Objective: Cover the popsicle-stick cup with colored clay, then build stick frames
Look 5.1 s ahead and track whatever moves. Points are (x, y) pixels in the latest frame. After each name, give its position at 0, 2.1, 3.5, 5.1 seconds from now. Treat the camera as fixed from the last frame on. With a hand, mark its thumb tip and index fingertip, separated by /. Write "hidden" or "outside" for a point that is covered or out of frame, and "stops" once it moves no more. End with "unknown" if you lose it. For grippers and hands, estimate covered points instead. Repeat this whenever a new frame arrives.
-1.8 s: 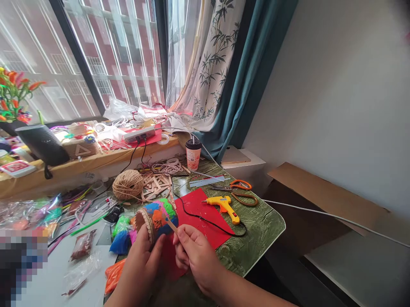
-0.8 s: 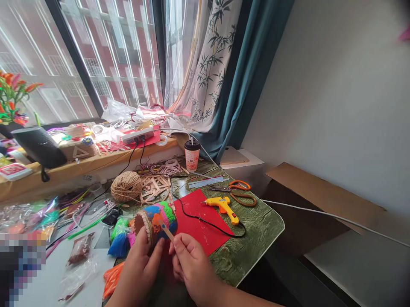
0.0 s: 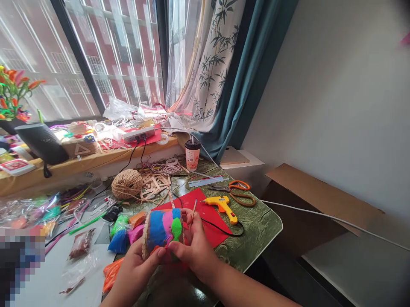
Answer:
clay-covered popsicle-stick cup: (163, 230) (167, 245) (169, 230) (178, 226)
wooden popsicle stick: (193, 212) (203, 219) hidden (197, 222)
left hand: (162, 248)/(165, 243) (140, 205)/(159, 205) (146, 214)/(161, 208) (110, 214)/(110, 220)
right hand: (168, 243)/(182, 218) (186, 217)/(170, 207) (180, 200)/(174, 195) (186, 231)/(189, 201)

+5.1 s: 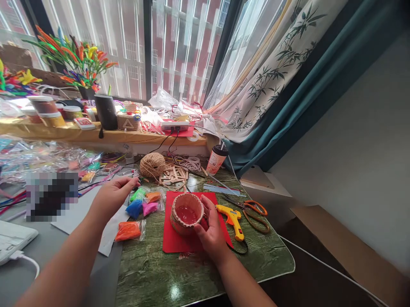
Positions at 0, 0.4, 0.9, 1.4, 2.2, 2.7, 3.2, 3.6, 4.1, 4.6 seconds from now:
wooden popsicle stick: (206, 218) (208, 217) (207, 217) (211, 208) (209, 232) (185, 239) (179, 247) (183, 243) (189, 239) (207, 225)
bag of bright orange clay: (129, 230) (129, 230) (129, 230) (129, 230) (151, 226) (164, 236) (164, 238) (166, 236) (155, 222) (138, 217)
small bag of pale orange clay: (153, 196) (159, 198) (138, 178) (150, 194) (155, 193) stops
left hand: (140, 180)/(137, 185) (160, 196)/(161, 194) (138, 178)/(141, 173) (158, 200)/(154, 184) (149, 234)/(159, 219) (168, 252)/(179, 226) (169, 257)/(180, 231) (170, 251)/(179, 229) (158, 231)/(166, 213) (178, 229)/(183, 196)
right hand: (194, 221)/(204, 198) (209, 219)/(205, 219) (206, 217)/(206, 219) (213, 211)/(212, 210) (212, 236)/(209, 235) (190, 245)/(184, 243) (182, 249)/(180, 257) (186, 250)/(180, 249) (194, 243)/(195, 250) (212, 229)/(209, 229)

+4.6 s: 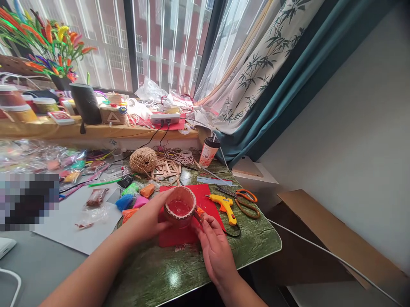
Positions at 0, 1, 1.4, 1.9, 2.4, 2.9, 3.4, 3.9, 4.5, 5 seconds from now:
clay-covered popsicle-stick cup: (180, 207) (174, 208) (172, 207) (171, 203) (176, 211) (175, 209) (176, 210) (177, 210) (177, 211) (175, 208)
wooden popsicle stick: (202, 217) (190, 193) (184, 199) (203, 194) (183, 209) (184, 206) (189, 203) (192, 201) (196, 199) (205, 196)
left hand: (173, 223)/(177, 190) (174, 203)/(160, 187) (175, 204)/(161, 187) (172, 200)/(159, 186) (180, 212)/(166, 188) (179, 215)/(162, 187) (178, 214)/(162, 188) (177, 214)/(162, 188) (175, 218)/(162, 189) (171, 214)/(159, 187)
right hand: (207, 220)/(203, 221) (198, 214)/(191, 194) (194, 215)/(184, 199) (205, 198)/(201, 206) (187, 208)/(192, 220) (192, 203)/(192, 218) (196, 201)/(195, 217) (198, 199)/(198, 216) (202, 197)/(201, 215) (214, 196)/(209, 212)

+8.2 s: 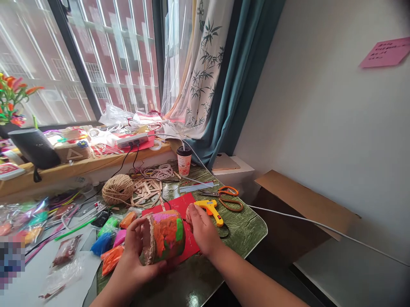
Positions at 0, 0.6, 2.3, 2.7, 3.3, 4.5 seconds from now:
clay-covered popsicle-stick cup: (164, 236) (156, 230) (156, 232) (157, 231) (159, 231) (161, 233)
wooden popsicle stick: hidden (164, 233) (169, 228) (169, 229) (166, 232) (185, 224)
left hand: (167, 257)/(146, 220) (162, 242)/(138, 213) (166, 248)/(137, 217) unknown

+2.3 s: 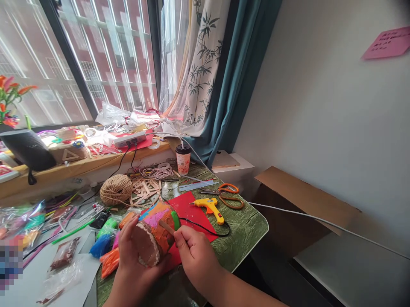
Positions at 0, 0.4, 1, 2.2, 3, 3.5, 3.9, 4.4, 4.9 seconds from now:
wooden popsicle stick: (168, 229) (169, 230) (165, 233) (185, 224) (164, 234) (161, 237) (163, 236) (163, 236) (170, 239)
right hand: (174, 229)/(179, 249) (178, 227)/(183, 248) (169, 231)/(180, 251) (184, 226)/(188, 246) (171, 238)/(171, 255) (164, 238)/(170, 257) (169, 236)/(171, 255) (170, 235)/(171, 255) (180, 237)/(186, 257)

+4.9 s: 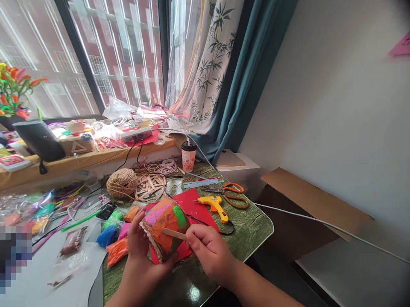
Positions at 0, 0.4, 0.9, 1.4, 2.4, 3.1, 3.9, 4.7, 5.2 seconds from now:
clay-covered popsicle-stick cup: (164, 229) (170, 225) (167, 245) (165, 234) stops
wooden popsicle stick: (176, 234) (191, 211) (180, 216) (181, 216) (174, 235) (166, 254) (168, 241) (168, 237) (176, 230)
left hand: (175, 245)/(145, 212) (163, 251)/(146, 207) (166, 249)/(156, 211) (166, 245)/(154, 214) (163, 249)/(156, 216) (167, 247)/(159, 215) (162, 251)/(161, 217) (165, 251)/(161, 216) (165, 249)/(158, 216)
right hand: (186, 232)/(190, 252) (198, 213)/(199, 230) (188, 217)/(189, 233) (186, 217)/(190, 232) (176, 231)/(190, 245) (173, 245)/(192, 257) (172, 236)/(190, 247) (171, 232)/(187, 241) (180, 225)/(194, 237)

